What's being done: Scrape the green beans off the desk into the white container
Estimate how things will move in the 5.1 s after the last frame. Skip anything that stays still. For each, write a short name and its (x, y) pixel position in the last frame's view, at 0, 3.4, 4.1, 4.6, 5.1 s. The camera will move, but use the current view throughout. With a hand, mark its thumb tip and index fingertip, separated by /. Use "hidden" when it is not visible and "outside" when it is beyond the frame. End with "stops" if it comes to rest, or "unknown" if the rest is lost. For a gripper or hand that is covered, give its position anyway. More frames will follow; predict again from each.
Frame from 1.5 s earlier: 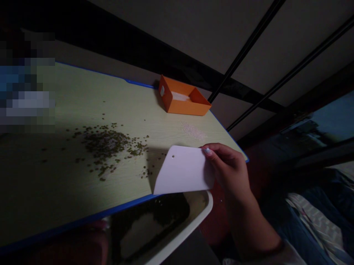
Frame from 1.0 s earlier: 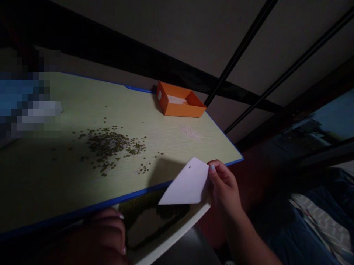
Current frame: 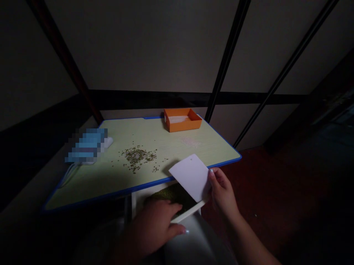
white plastic scraper: (192, 177) (183, 162) (177, 162) (173, 156) (177, 161)
right hand: (209, 169)/(208, 177) (197, 165)/(189, 163) (191, 165)/(184, 166) (187, 158)/(178, 157) (191, 160)/(182, 160)

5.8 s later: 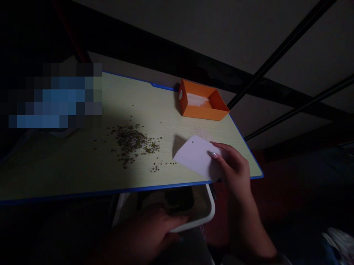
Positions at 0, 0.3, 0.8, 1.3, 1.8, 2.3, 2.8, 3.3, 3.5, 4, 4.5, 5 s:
white plastic scraper: (198, 157) (193, 156) (194, 159) (188, 159) (198, 155) (195, 153) (189, 153) (187, 156) stops
right hand: (213, 154)/(211, 146) (205, 148)/(203, 142) (206, 151)/(203, 146) (203, 153)/(200, 147) (213, 150)/(212, 144) (209, 147)/(208, 142) (201, 145)/(198, 140) (199, 147)/(197, 142) stops

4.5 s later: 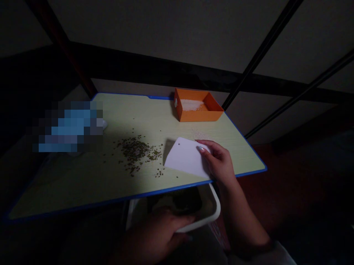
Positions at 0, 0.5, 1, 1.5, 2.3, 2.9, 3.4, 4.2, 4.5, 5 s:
white plastic scraper: (188, 158) (187, 160) (186, 159) (187, 161) (189, 159) (186, 163) (185, 164) (183, 158) (177, 154) (182, 159)
left hand: (187, 242)/(205, 215) (188, 242)/(203, 217) (188, 243)/(203, 218) (188, 244)/(204, 219) (188, 243)/(202, 220) (188, 245)/(206, 220) (187, 244)/(205, 220) (186, 244)/(204, 225) (184, 243)/(206, 222) (185, 243)/(204, 225)
right hand: (199, 148)/(196, 143) (198, 151)/(195, 145) (197, 150)/(194, 144) (197, 152)/(195, 146) (201, 151)/(201, 145) (196, 154)/(193, 148) (196, 154)/(192, 149) (193, 149)/(190, 143) (188, 146)/(183, 142) (191, 148)/(187, 144)

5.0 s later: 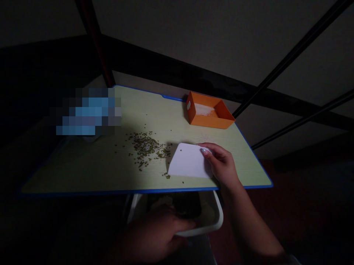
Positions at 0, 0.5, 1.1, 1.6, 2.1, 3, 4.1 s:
white plastic scraper: (190, 160) (189, 164) (193, 164) (192, 166) (188, 164) (186, 170) (184, 174)
left hand: (183, 247)/(205, 232) (186, 248)/(203, 233) (185, 248)/(204, 230) (186, 248)/(202, 232) (187, 248)/(204, 231) (186, 248)/(205, 228) (179, 248)/(208, 223)
right hand: (201, 151)/(198, 147) (200, 154)/(198, 149) (205, 153)/(203, 149) (203, 154)/(200, 151) (198, 154)/(195, 150) (195, 159)/(192, 154) (196, 160)/(192, 156)

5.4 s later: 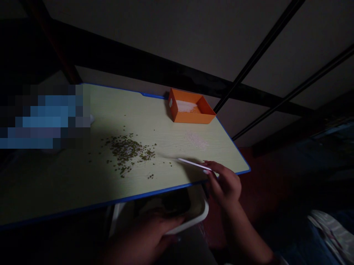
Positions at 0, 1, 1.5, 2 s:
white plastic scraper: (191, 163) (192, 165) (183, 175) (172, 192)
left hand: (172, 242)/(196, 212) (175, 241)/(193, 216) (174, 243)/(196, 217) (176, 244)/(190, 226)
right hand: (206, 171)/(201, 171) (204, 159)/(203, 157) (199, 179)/(195, 179) (193, 211)/(182, 208)

